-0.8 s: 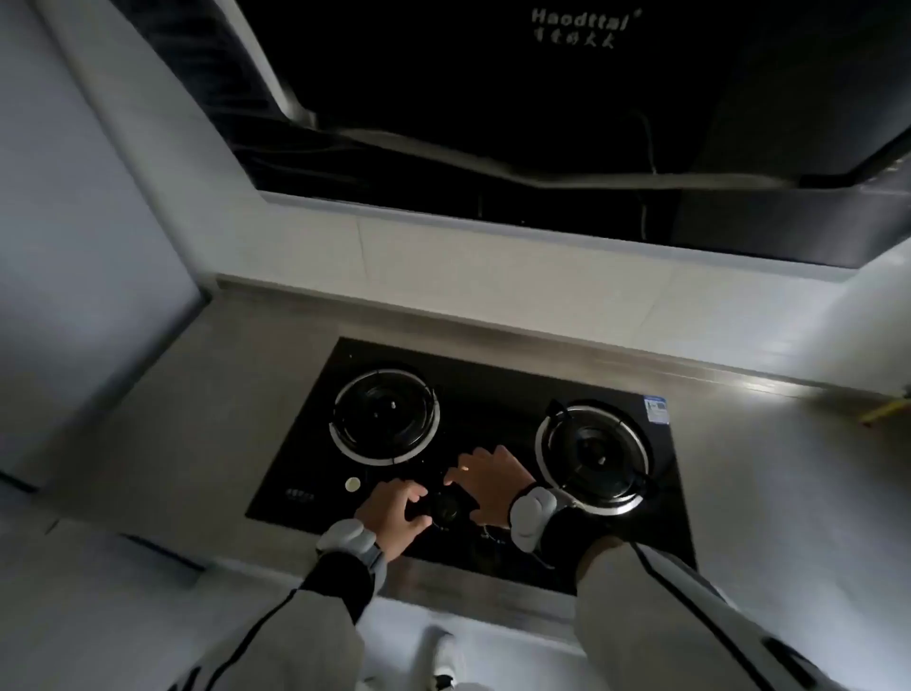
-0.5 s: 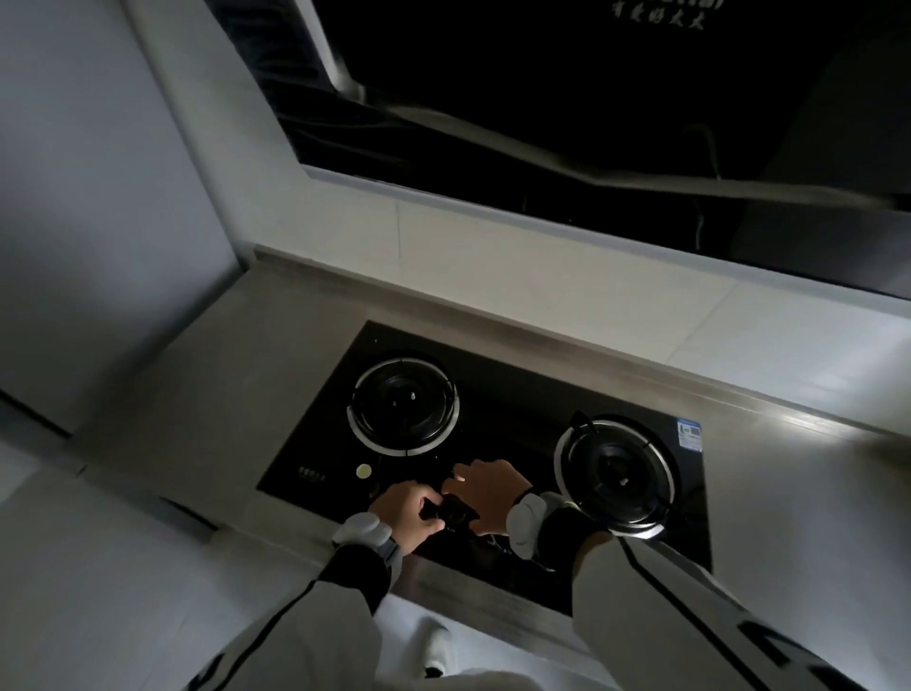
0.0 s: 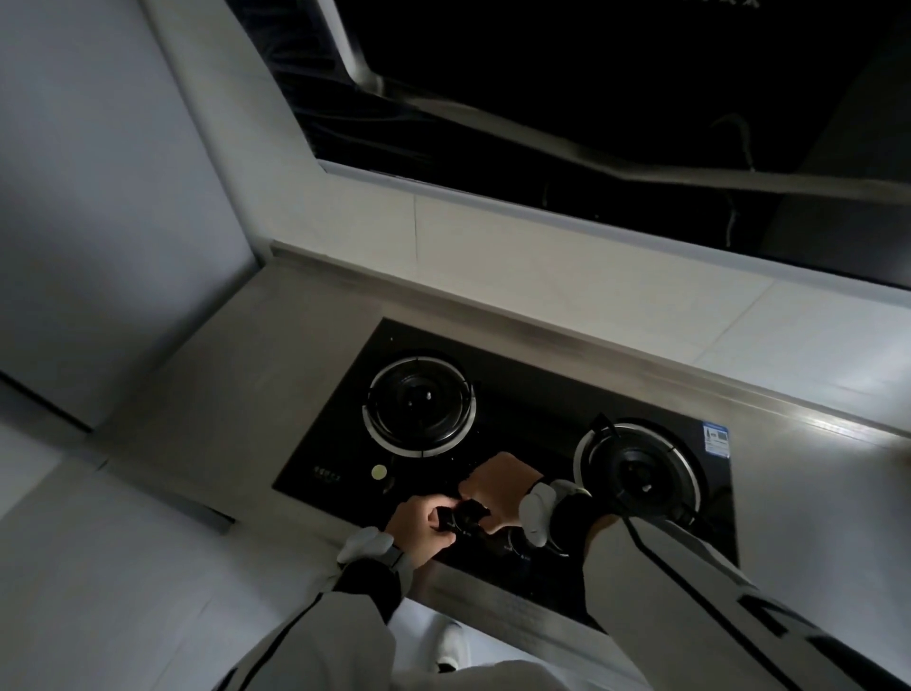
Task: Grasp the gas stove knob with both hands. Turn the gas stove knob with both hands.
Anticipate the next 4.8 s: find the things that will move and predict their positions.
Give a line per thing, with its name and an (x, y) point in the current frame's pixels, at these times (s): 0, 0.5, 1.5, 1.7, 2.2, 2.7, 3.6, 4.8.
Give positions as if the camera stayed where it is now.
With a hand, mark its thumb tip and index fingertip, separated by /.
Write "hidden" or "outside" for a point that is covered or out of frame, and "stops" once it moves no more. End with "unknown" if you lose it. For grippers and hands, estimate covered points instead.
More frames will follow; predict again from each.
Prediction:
left hand: (451, 537)/(459, 508) (446, 535)/(460, 504) (465, 537)/(460, 506) (483, 525)/(466, 503) (486, 519)/(472, 497) (483, 524)/(479, 495) (508, 547)/(517, 523) (539, 544)/(525, 526)
right hand: (484, 515)/(475, 488) (471, 523)/(475, 487) (464, 523)/(498, 521) (488, 536)/(515, 522) (500, 525)/(528, 523) (515, 529)/(536, 522) (525, 538)/(541, 512) (549, 549)/(554, 517)

